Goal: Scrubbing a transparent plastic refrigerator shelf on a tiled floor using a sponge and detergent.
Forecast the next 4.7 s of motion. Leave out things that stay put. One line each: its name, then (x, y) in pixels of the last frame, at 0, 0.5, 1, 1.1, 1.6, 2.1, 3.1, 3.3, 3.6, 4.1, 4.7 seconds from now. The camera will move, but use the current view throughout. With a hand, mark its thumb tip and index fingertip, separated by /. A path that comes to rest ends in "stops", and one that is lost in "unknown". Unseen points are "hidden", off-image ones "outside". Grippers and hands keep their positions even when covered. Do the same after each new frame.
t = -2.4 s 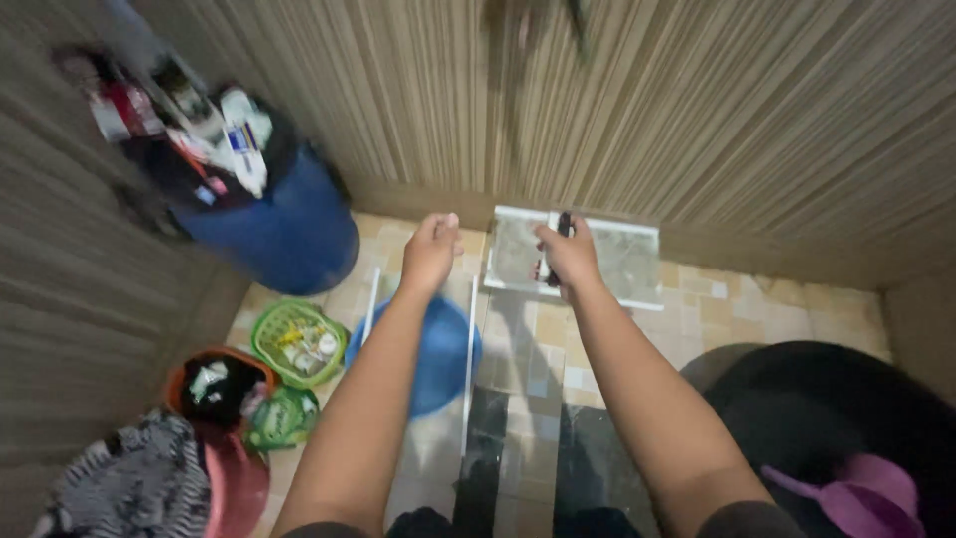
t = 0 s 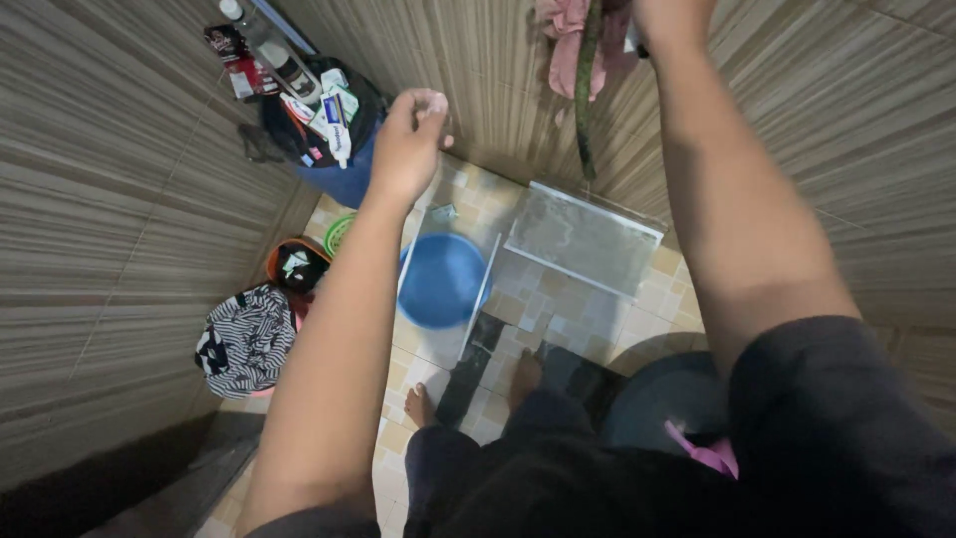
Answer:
black and yellow sponge: (636, 37) (599, 36) (563, 35) (541, 54) (490, 220) (472, 342) (478, 299) (480, 303) (484, 304) (518, 326) (573, 370)
clear shelf with white edges: (442, 291) (442, 291) (442, 291) (442, 291) (442, 291) (442, 291) (432, 283) (435, 282) (438, 282) (470, 308) (528, 335)
left hand: (442, 100)/(441, 101) (412, 100)/(410, 102) (381, 112)/(393, 111) (373, 116)/(388, 110) (330, 218)/(350, 197) (338, 321)/(345, 317) (408, 275)/(389, 268) (412, 271)/(392, 267) (404, 269)/(394, 274) (429, 298)/(423, 306) (487, 323)/(485, 326)

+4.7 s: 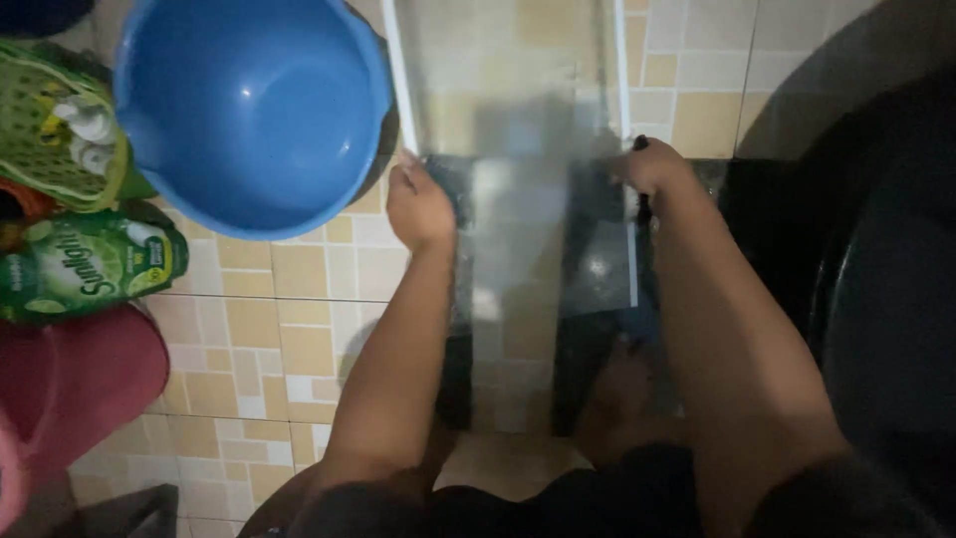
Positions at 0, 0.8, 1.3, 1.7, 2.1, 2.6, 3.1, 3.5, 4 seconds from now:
black and yellow sponge: (642, 172) (634, 177) (633, 165) (633, 160) (624, 156) (581, 181) (621, 188) (838, 13) outside
clear shelf with white edges: (518, 146) (549, 138) (547, 135) (548, 137) (551, 135) (542, 166) stops
left hand: (409, 153)/(415, 166) (464, 137)/(454, 132) (466, 139)/(450, 136) (467, 140)/(453, 139) (458, 125)/(459, 130) (395, 152)/(410, 162) (406, 140)/(420, 132) outside outside
right hand: (613, 176)/(623, 175) (618, 172)/(628, 167) (612, 161)/(637, 149) (611, 163)/(633, 156) (603, 152)/(631, 145) (565, 128)/(586, 113) (642, 108)/(632, 114) outside outside

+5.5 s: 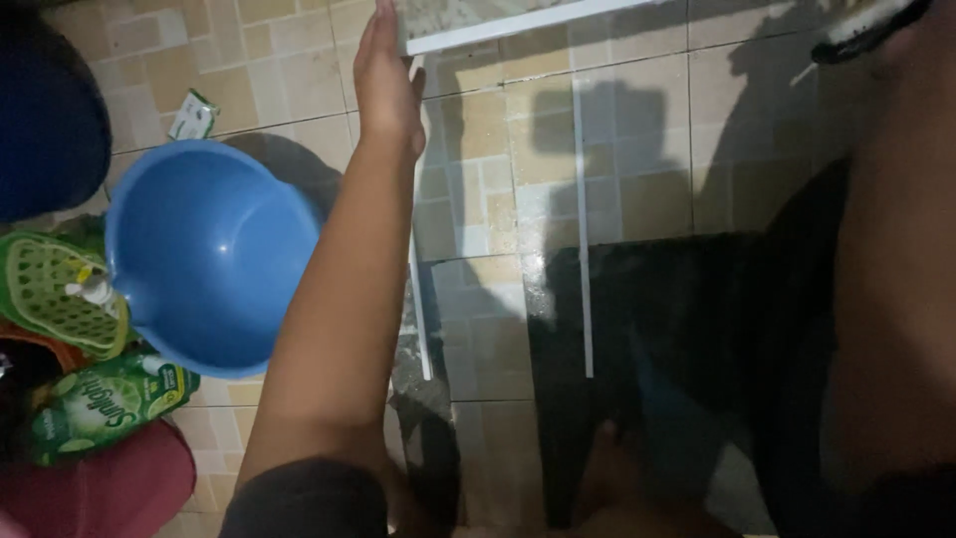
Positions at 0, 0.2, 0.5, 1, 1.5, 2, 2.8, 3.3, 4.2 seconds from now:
black and yellow sponge: hidden (849, 35) (596, 168) (504, 300) (483, 288) stops
soapy white-framed shelf: (515, 9) (502, 24) (502, 24) (502, 24) (502, 24) (502, 24) (502, 24) hidden hidden
green Sunlight detergent pouch: (112, 403) (112, 403) (112, 403) (112, 403) (112, 403) (129, 389) (170, 333) (460, 202) (505, 235)
left hand: (380, 8)/(387, 1) (360, 51)/(364, 41) (391, 194)/(400, 189) (395, 280)/(395, 273) outside/(14, 407) (49, 415)/(45, 411) outside unknown

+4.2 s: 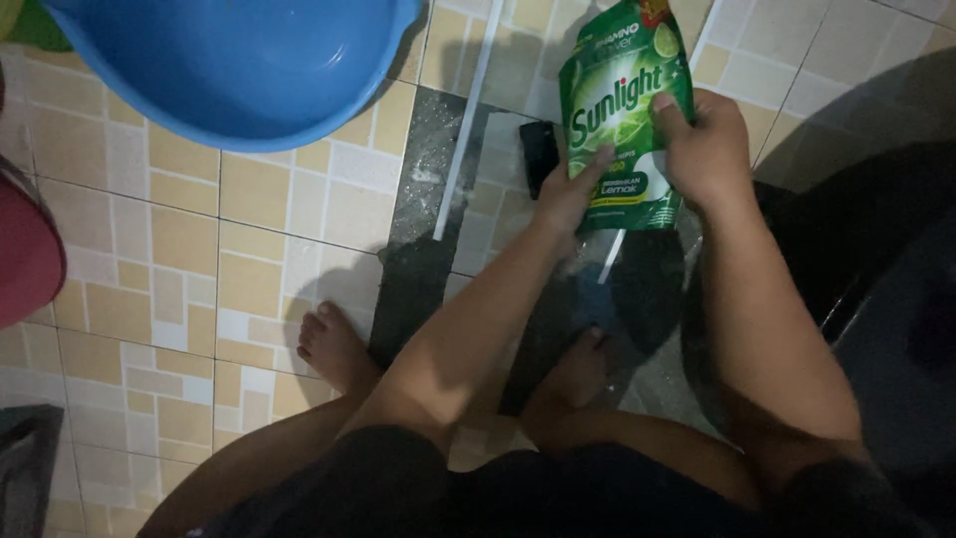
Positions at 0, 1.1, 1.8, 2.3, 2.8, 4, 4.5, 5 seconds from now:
black and yellow sponge: (539, 157) (539, 157) (539, 157) (539, 157) (539, 157) (528, 164) (520, 152) (544, 114)
green Sunlight detergent pouch: (624, 117) (648, 131) (607, 80) (333, 32) outside (60, 144) stops
left hand: (608, 151)/(606, 156) (621, 168)/(610, 159) (519, 115)/(520, 90) (193, 95)/(225, 114) outside (520, 210)/(513, 192) (516, 223)/(509, 153) (523, 232)/(511, 146)
right hand: (659, 98)/(656, 119) (667, 121)/(669, 136) (616, 108)/(617, 60) (337, 42)/outside (4, 128)/outside (506, 180)/(536, 125) (519, 155)/(517, 114) (549, 77)/(560, 69)

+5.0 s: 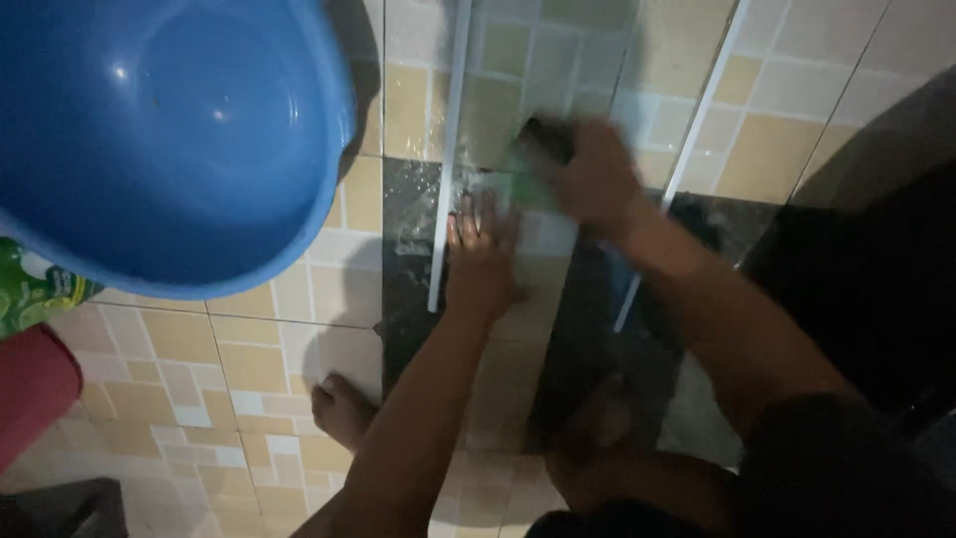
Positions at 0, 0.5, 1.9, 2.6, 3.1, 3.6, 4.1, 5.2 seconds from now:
black and yellow sponge: (550, 142) (590, 60) (498, 286) (520, 297) (508, 228) (486, 189) (460, 279) (454, 18)
clear shelf with white edges: (565, 149) (565, 149) (561, 162) (556, 176) (561, 186) (564, 191) (570, 186) (569, 134)
left hand: (538, 293)/(514, 202) (485, 252)/(446, 214) (440, 293)/(424, 287) (440, 290)/(431, 288) (445, 299)/(430, 294) (397, 271)/(437, 284) (383, 267)/(435, 280) (511, 288)/(451, 212)
right hand: (548, 131)/(561, 114) (505, 182)/(521, 175) (505, 288)/(520, 255) (528, 290)/(537, 274) (486, 265)/(505, 248) (464, 259)/(477, 245) (443, 287)/(462, 282) (450, 59)/(434, 27)

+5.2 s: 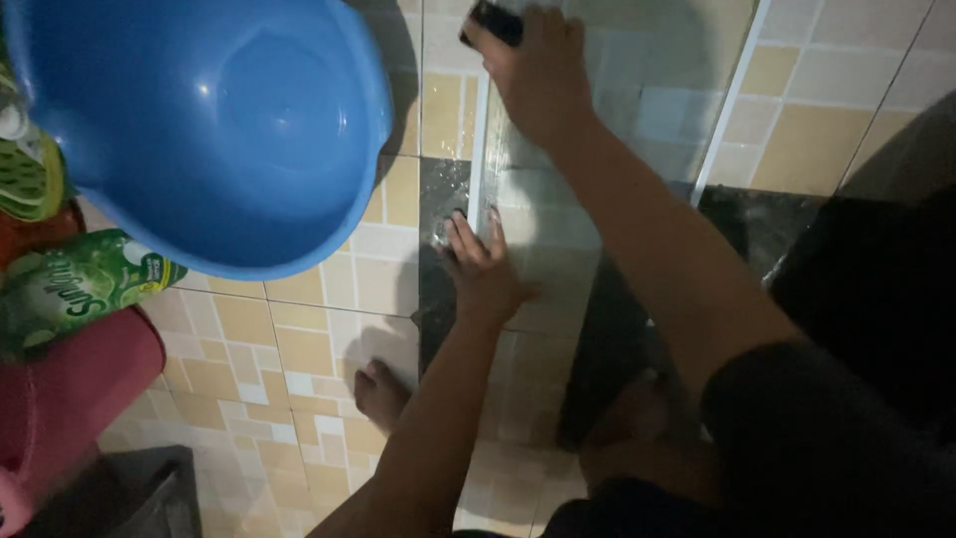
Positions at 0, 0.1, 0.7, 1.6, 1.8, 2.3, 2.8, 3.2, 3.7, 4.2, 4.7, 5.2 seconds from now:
black and yellow sponge: (496, 25) (489, 38) (501, 30) (538, 3) outside outside outside outside outside (761, 36) (738, 84) (691, 119)
left hand: (547, 290)/(489, 215) (545, 292)/(489, 216) (548, 297)/(495, 231) (549, 302)/(496, 228) (550, 290)/(494, 216) (551, 301)/(495, 222) (580, 269)/(558, 199) (596, 270)/(574, 179) (599, 256)/(576, 173) (601, 279)/(580, 178) (614, 275)/(570, 176) (609, 278)/(575, 193)
right hand: (486, 71)/(471, 41) (481, 89)/(470, 59) (506, 68)/(479, 46) (524, 3)/(535, 16) (538, 7)/outside outside/(528, 2) outside outside outside (722, 67)/(745, 31) (714, 78)/(730, 54) (679, 117)/(686, 93)

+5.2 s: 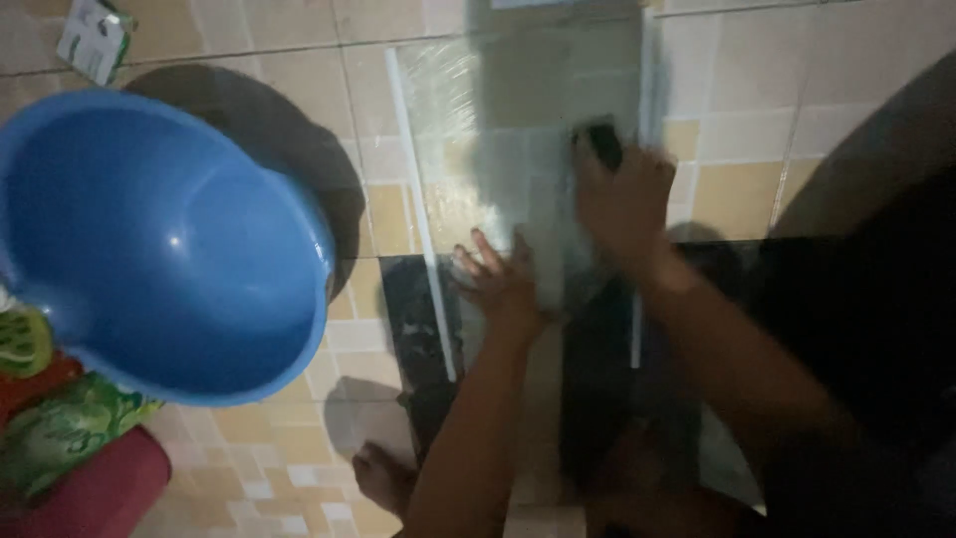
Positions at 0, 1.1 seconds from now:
black and yellow sponge: (603, 146) (412, 141)
left hand: (561, 301)/(511, 226) (512, 293)/(478, 274)
right hand: (591, 146)/(595, 121) (396, 131)/(406, 140)

